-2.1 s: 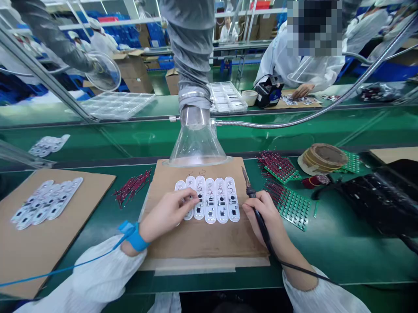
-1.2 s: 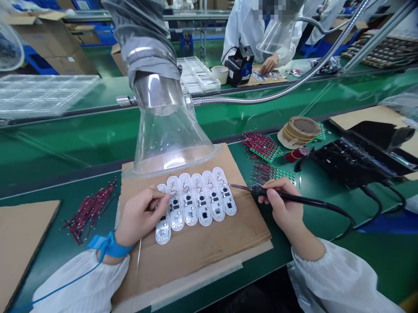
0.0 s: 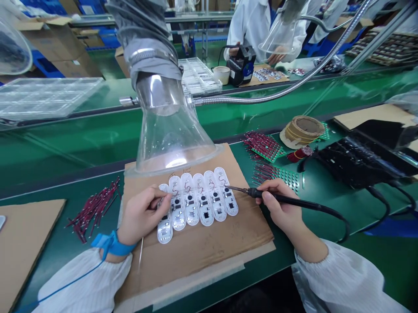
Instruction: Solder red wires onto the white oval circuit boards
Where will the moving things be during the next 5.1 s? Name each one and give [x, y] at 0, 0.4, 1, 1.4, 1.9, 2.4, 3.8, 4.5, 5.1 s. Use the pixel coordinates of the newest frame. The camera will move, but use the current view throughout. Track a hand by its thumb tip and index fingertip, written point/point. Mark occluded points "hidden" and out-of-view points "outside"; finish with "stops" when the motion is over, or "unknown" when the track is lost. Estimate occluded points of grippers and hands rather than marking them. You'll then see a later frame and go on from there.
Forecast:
black soldering iron: [271, 197] [268, 196] [265, 200] [261, 201] [260, 200] [259, 200] [250, 202] [246, 202] [242, 203]
thin silver solder wire: [170, 195] [171, 195] [165, 194] [165, 195] [166, 196] [163, 194] [157, 193] stops
left hand: [168, 194]/[166, 200] [171, 196]/[169, 203] [163, 194]/[162, 200] [162, 195]/[163, 201] [165, 196]/[165, 202] [161, 194]/[160, 202] [155, 191]/[154, 200] stops
right hand: [261, 191]/[259, 191] [258, 192]/[256, 192] [257, 194]/[254, 195] [250, 195]/[248, 195] [250, 194]/[248, 195] [249, 195]/[247, 196] [241, 197]/[240, 199] [236, 197]/[235, 198] [230, 199]/[229, 199]

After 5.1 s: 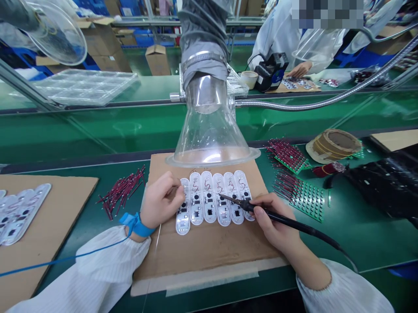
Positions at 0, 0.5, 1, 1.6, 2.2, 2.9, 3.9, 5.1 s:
black soldering iron: [265, 211] [278, 207] [274, 206] [255, 204] [253, 206] [249, 207] [240, 209] [229, 211]
thin silver solder wire: [182, 187] [170, 178] [174, 178] [175, 179] [177, 180] [177, 181] [173, 178] [172, 178]
left hand: [180, 184]/[179, 194] [168, 177]/[167, 185] [172, 177]/[171, 184] [172, 178]/[171, 184] [175, 179]/[173, 186] [176, 179]/[173, 186] [169, 176]/[166, 184] [169, 176]/[166, 184]
right hand: [253, 205]/[250, 205] [274, 198]/[269, 201] [273, 197]/[268, 204] [246, 199]/[245, 200] [242, 201]/[240, 201] [236, 204]/[236, 201] [226, 202]/[227, 202] [220, 203]/[218, 204]

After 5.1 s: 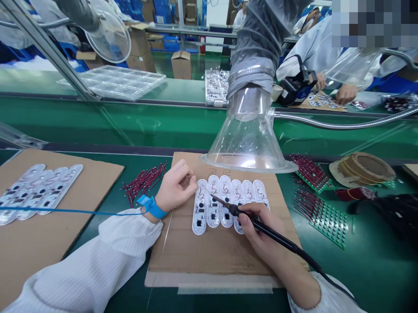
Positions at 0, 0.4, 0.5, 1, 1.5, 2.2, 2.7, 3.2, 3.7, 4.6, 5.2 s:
black soldering iron: [251, 220] [252, 221] [252, 221] [246, 225] [242, 226] [240, 224] [237, 226] [295, 213] [289, 233] [322, 253] [336, 254]
thin silver solder wire: [195, 178] [192, 177] [184, 183] [185, 186] [187, 187] [184, 185] [184, 186] [171, 174] [183, 204] [233, 215] [216, 204]
left hand: [193, 176]/[189, 183] [188, 176]/[186, 183] [182, 179]/[179, 186] [180, 183]/[178, 188] [184, 185]/[182, 191] [180, 184]/[178, 189] [180, 184]/[178, 190] [170, 180]/[170, 183] [187, 201]/[184, 206] [228, 212]/[227, 217] [213, 202]/[213, 205]
right hand: [242, 210]/[239, 211] [242, 212]/[238, 213] [243, 212]/[240, 213] [238, 217]/[234, 217] [233, 218]/[231, 217] [228, 219]/[226, 217] [226, 219]/[224, 217] [285, 216]/[275, 206] [271, 222]/[267, 216] [305, 240]/[299, 242] [336, 244]/[325, 248]

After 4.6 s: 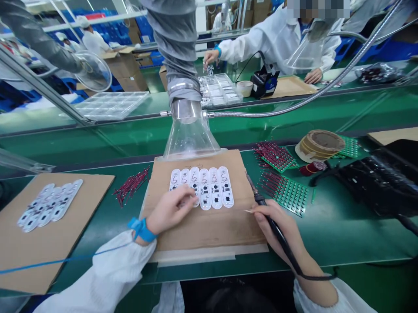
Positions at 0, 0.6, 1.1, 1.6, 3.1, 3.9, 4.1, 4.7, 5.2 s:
black soldering iron: [269, 217] [278, 216] [275, 220] [272, 219] [273, 217] [260, 220] [258, 220] stops
thin silver solder wire: [197, 198] [185, 192] stops
left hand: [193, 197]/[192, 201] [183, 191]/[182, 193] stops
right hand: [257, 210]/[252, 213] [276, 208]/[272, 213] [268, 212]/[266, 216] [268, 213]/[265, 215] [269, 211]/[265, 212] [255, 213]/[252, 216] [252, 214]/[250, 217] stops

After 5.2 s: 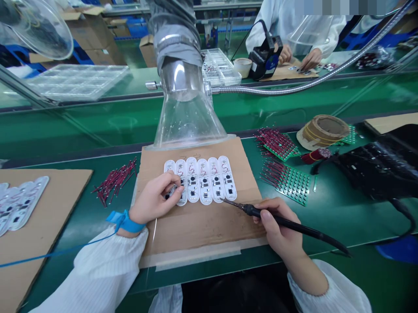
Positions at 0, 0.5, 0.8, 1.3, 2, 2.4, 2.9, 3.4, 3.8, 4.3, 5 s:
black soldering iron: [266, 215] [264, 215] [271, 216] [269, 213] [254, 216] [252, 217] [250, 217] [247, 218] [242, 209] [240, 212] [237, 212]
thin silver solder wire: [182, 187] [183, 187] [181, 186] [174, 183] [178, 186] [179, 186] [178, 187] [178, 187] [168, 179] [173, 183] [173, 184]
left hand: [180, 186]/[178, 190] [180, 186]/[179, 190] [178, 185]/[177, 189] [171, 182]/[172, 185] [176, 184]/[176, 189] [176, 185]/[176, 189] [176, 185]/[176, 189] [176, 186]/[176, 190] [166, 179]/[165, 182] [171, 183]/[171, 186] [171, 183]/[171, 187]
right hand: [260, 209]/[256, 210] [259, 210]/[256, 210] [266, 207]/[260, 212] [264, 207]/[257, 207] [249, 209]/[244, 211] [247, 210]/[242, 211] [245, 212]/[240, 211] [240, 214]/[237, 213] [237, 204]/[233, 204] [234, 208]/[231, 207] [231, 207]/[229, 206]

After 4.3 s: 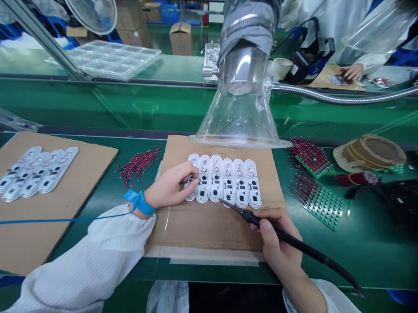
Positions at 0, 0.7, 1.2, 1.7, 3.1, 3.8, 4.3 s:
black soldering iron: [265, 225] [263, 224] [262, 225] [258, 225] [250, 225] [247, 225] [244, 225]
thin silver solder wire: [198, 180] [198, 180] [198, 181] [199, 182] [186, 183] stops
left hand: [196, 179]/[196, 182] [196, 180]/[195, 183] [196, 180]/[196, 184] [196, 181]/[197, 184] [184, 183]/[183, 185] stops
right hand: [259, 219]/[255, 218] [257, 217]/[253, 216] [254, 219]/[252, 215] [252, 221]/[249, 216] [245, 219]/[241, 216] [240, 220]/[238, 216] [237, 223]/[234, 217]

